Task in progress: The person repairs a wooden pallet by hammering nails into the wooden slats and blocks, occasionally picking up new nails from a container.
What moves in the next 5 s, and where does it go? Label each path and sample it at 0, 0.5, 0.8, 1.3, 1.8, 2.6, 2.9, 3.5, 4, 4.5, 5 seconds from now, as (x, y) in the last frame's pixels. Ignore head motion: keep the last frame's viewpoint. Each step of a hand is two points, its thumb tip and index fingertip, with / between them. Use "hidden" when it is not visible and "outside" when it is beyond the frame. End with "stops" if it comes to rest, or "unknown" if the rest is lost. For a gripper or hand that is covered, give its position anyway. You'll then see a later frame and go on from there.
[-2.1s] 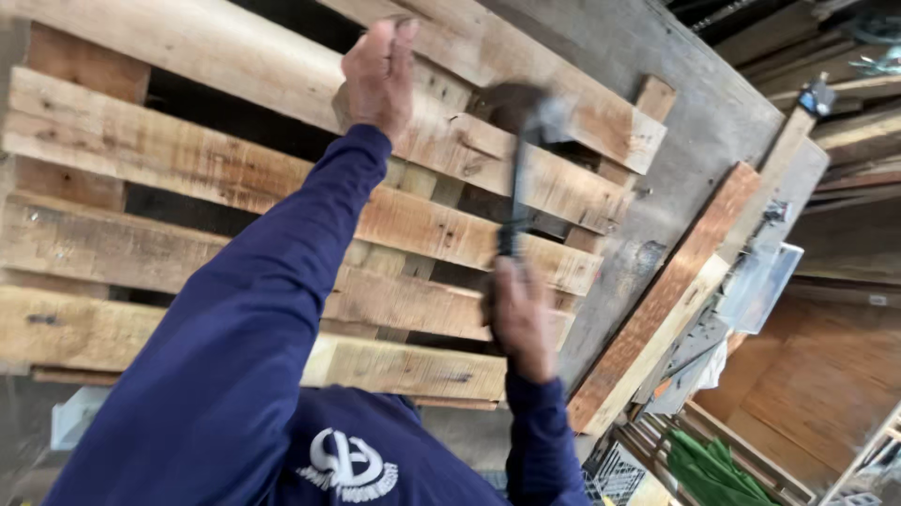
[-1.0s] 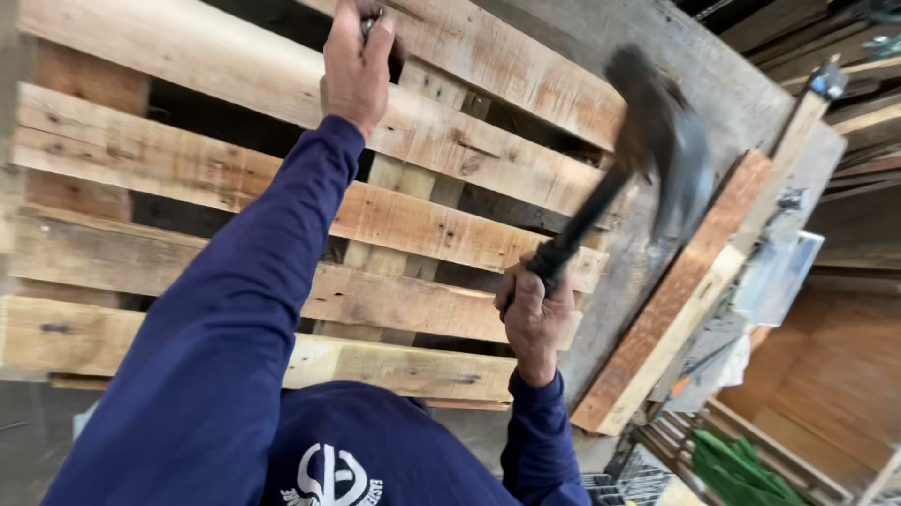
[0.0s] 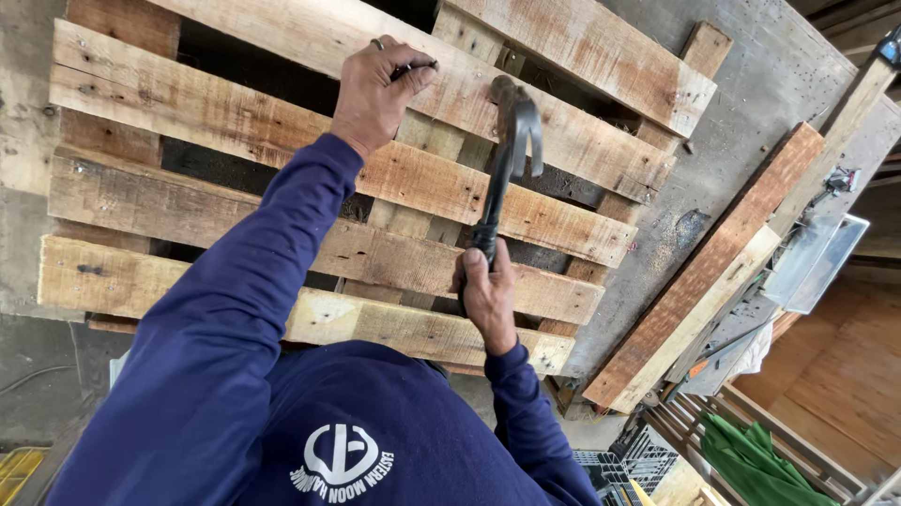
black claw hammer: (498, 183) (509, 181) (668, 201) (811, 315) (838, 351) (486, 265) (470, 273) (480, 248) (593, 245) (639, 283) (606, 265)
bunch of nails: (410, 67) (416, 91) (382, 79) (347, 71) (338, 74) (387, 145) (403, 154) (401, 164) (336, 96) (333, 86) (316, 87)
left hand: (431, 73)/(428, 72) (429, 92)/(430, 84) (399, 67)/(401, 56) (356, 62)/(346, 34) (356, 63)/(337, 55) (406, 144)/(408, 141) (418, 153)/(414, 150) (406, 163)/(411, 150) (349, 90)/(353, 81) (345, 90)/(341, 74) (336, 84)/(330, 73)
right hand: (470, 247)/(467, 250) (468, 248)/(466, 243) (551, 280)/(532, 255) (665, 327)/(625, 271) (676, 322)/(667, 261) (464, 320)/(462, 326) (448, 320)/(450, 312) (465, 316)/(461, 310) (512, 314)/(503, 305) (600, 329)/(587, 296) (535, 331)/(504, 315)

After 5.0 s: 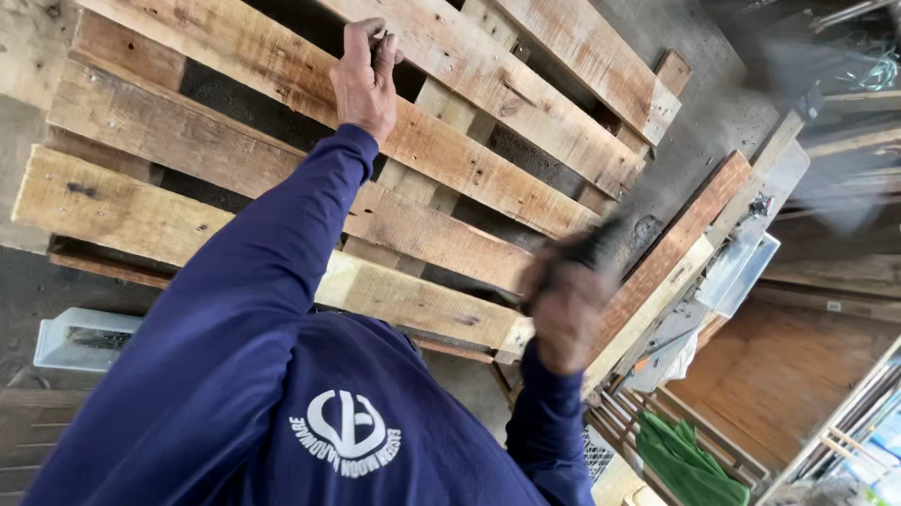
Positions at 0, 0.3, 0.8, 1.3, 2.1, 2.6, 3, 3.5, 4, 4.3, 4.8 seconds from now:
black claw hammer: (648, 204) (472, 222) (483, 253) (496, 250) (695, 452) (698, 484) (558, 293) (486, 332) (463, 323) (433, 304) (442, 312)
bunch of nails: (377, 42) (401, 58) (438, 164) (436, 170) (385, 140) (384, 128) (352, 137) (357, 295) (377, 247) (383, 217) (407, 213)
left hand: (396, 43)/(393, 32) (416, 42)/(413, 48) (460, 170)/(457, 163) (449, 172)/(452, 167) (396, 135)/(390, 134) (395, 130)/(391, 114) (371, 130)/(373, 136) (357, 272)/(360, 274) (394, 246)/(397, 244) (402, 228)/(399, 225) (423, 222)/(424, 216)
right hand: (579, 262)/(549, 249) (454, 254)/(449, 262) (459, 294)/(458, 301) (472, 307)/(467, 310) (529, 331)/(521, 309) (573, 373)/(532, 327) (492, 334)/(496, 318) (454, 382)/(453, 364) (431, 368)/(434, 355) (407, 352)/(405, 353) (406, 364)/(401, 369)

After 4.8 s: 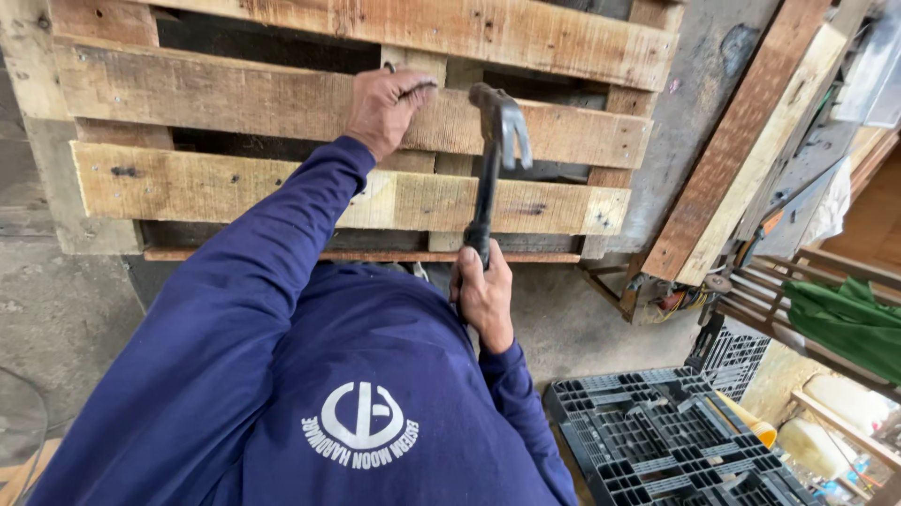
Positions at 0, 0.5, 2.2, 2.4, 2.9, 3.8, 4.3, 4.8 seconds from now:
black claw hammer: (487, 183) (664, 190) (503, 190) (476, 193) (495, 223) (536, 241) (543, 253) (542, 255)
bunch of nails: (414, 90) (383, 77) (350, 98) (334, 143) (322, 234) (333, 220) (351, 243) (342, 266)
wooden pallet: (418, 21) (418, 21) (418, 21) (418, 21) (418, 21) (437, 110) (450, 135) (431, 129)
left hand: (434, 93)/(434, 86) (404, 62)/(407, 39) (342, 75)/(352, 87) (334, 120)/(340, 139) (330, 224)/(332, 228) (331, 211)/(339, 216) (343, 231)/(350, 239) (347, 258)/(352, 250)
right hand: (466, 248)/(465, 258) (540, 282)/(529, 248) (480, 245)/(477, 241) (469, 246)/(469, 256) (485, 277)/(491, 285) (526, 283)/(531, 289) (533, 295)/(539, 299) (541, 299)/(547, 301)

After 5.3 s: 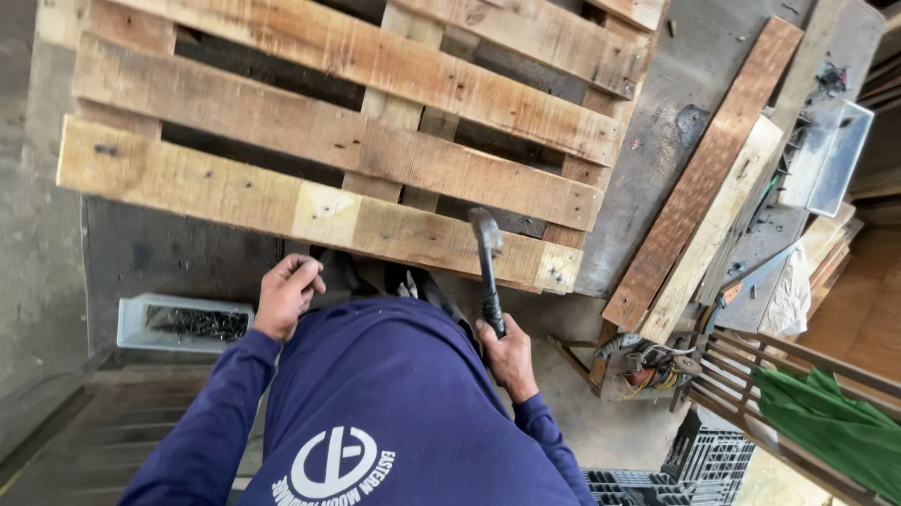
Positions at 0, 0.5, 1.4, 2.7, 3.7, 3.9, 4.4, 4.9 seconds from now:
black claw hammer: (489, 278) (441, 237) (416, 293) (428, 290) (607, 495) (407, 285) (436, 280) (419, 280)
bunch of nails: (301, 275) (309, 177) (322, 207) (338, 206) (318, 157) (311, 154) (312, 162) (326, 156)
left hand: (312, 262)/(317, 266) (327, 173)/(327, 177) (340, 205)/(342, 201) (351, 211)/(354, 205) (333, 154)/(330, 157) (321, 144)/(320, 145) (318, 151)/(318, 151) (330, 152)/(330, 150)
right hand: (480, 323)/(488, 332) (419, 274)/(424, 281) (405, 336)/(410, 342) (410, 338)/(414, 345) (479, 405)/(462, 368) (403, 331)/(402, 334) (436, 327)/(428, 332) (413, 319)/(417, 330)

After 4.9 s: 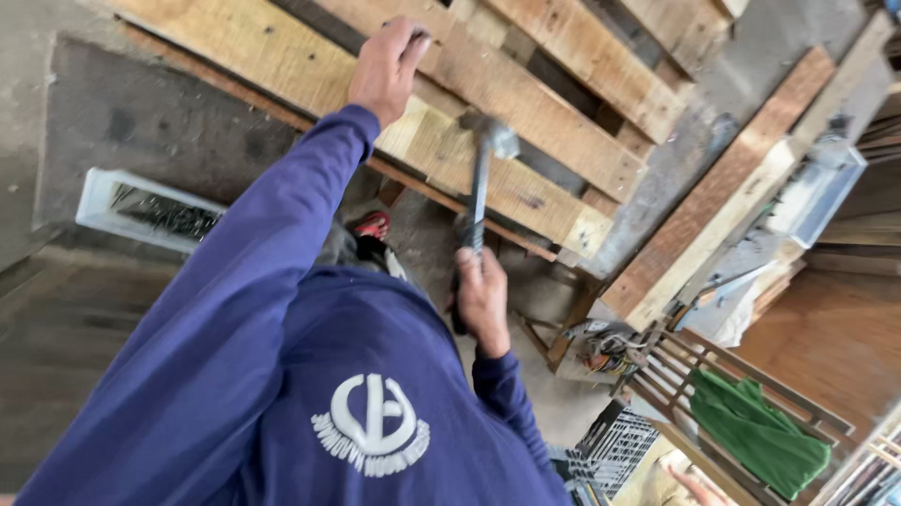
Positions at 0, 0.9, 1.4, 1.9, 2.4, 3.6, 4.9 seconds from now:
black claw hammer: (479, 204) (454, 216) (444, 218) (444, 225) (440, 213) (628, 247) (479, 107)
bunch of nails: (415, 38) (371, 120) (387, 100) (397, 115) (391, 126) (310, 34) (428, 35)
left hand: (423, 34)/(420, 33) (389, 122)/(388, 128) (398, 109)/(403, 114) (409, 123)/(408, 118) (404, 130)/(406, 121) (314, 2)/(335, 32) (438, 3)/(436, 10)
right hand: (465, 243)/(463, 256) (441, 256)/(439, 256) (429, 259)/(430, 266) (430, 262)/(430, 268) (436, 261)/(438, 266) (565, 265)/(552, 242) (458, 151)/(450, 164)

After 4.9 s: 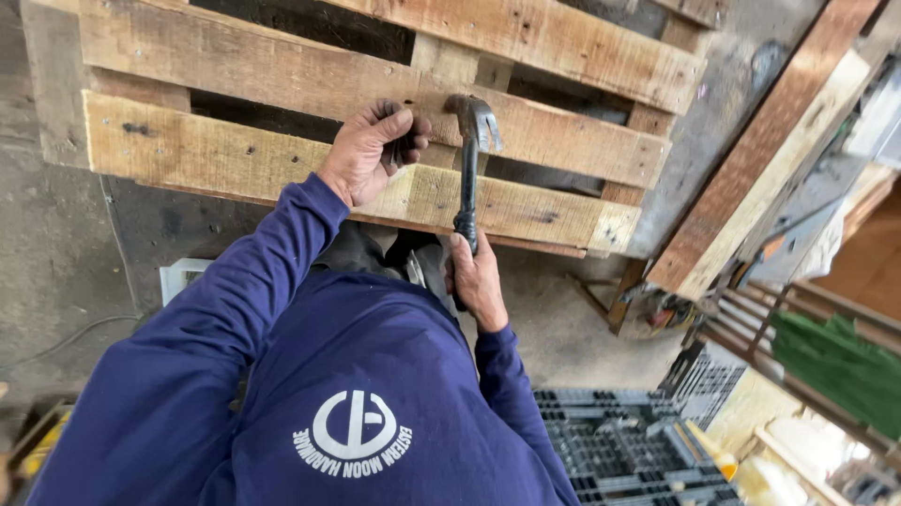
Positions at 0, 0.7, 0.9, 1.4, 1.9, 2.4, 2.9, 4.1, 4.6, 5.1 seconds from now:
black claw hammer: (469, 183) (501, 194) (471, 190) (481, 193) (453, 204) (467, 202) (490, 196) (698, 292) (644, 249) (491, 286)
bunch of nails: (401, 143) (417, 119) (414, 125) (344, 32) (342, 17) (352, 16) (366, 85) (562, 283) (538, 274) (422, 298)
left hand: (403, 114)/(404, 117) (435, 121)/(429, 109) (433, 126)/(429, 113) (356, 19)/(359, 17) (356, 17)/(356, 21) (359, 7)/(359, 13) (360, 50)/(378, 56) (565, 259)/(571, 275) (534, 250)/(547, 260) (397, 285)/(414, 283)
right hand: (455, 234)/(453, 239) (488, 257)/(487, 258) (476, 251)/(473, 259) (477, 249)/(477, 255) (459, 248)/(458, 265) (463, 250)/(464, 263) (475, 238)/(472, 250) (672, 331)/(655, 328) (630, 297)/(622, 300) (511, 324)/(518, 314)

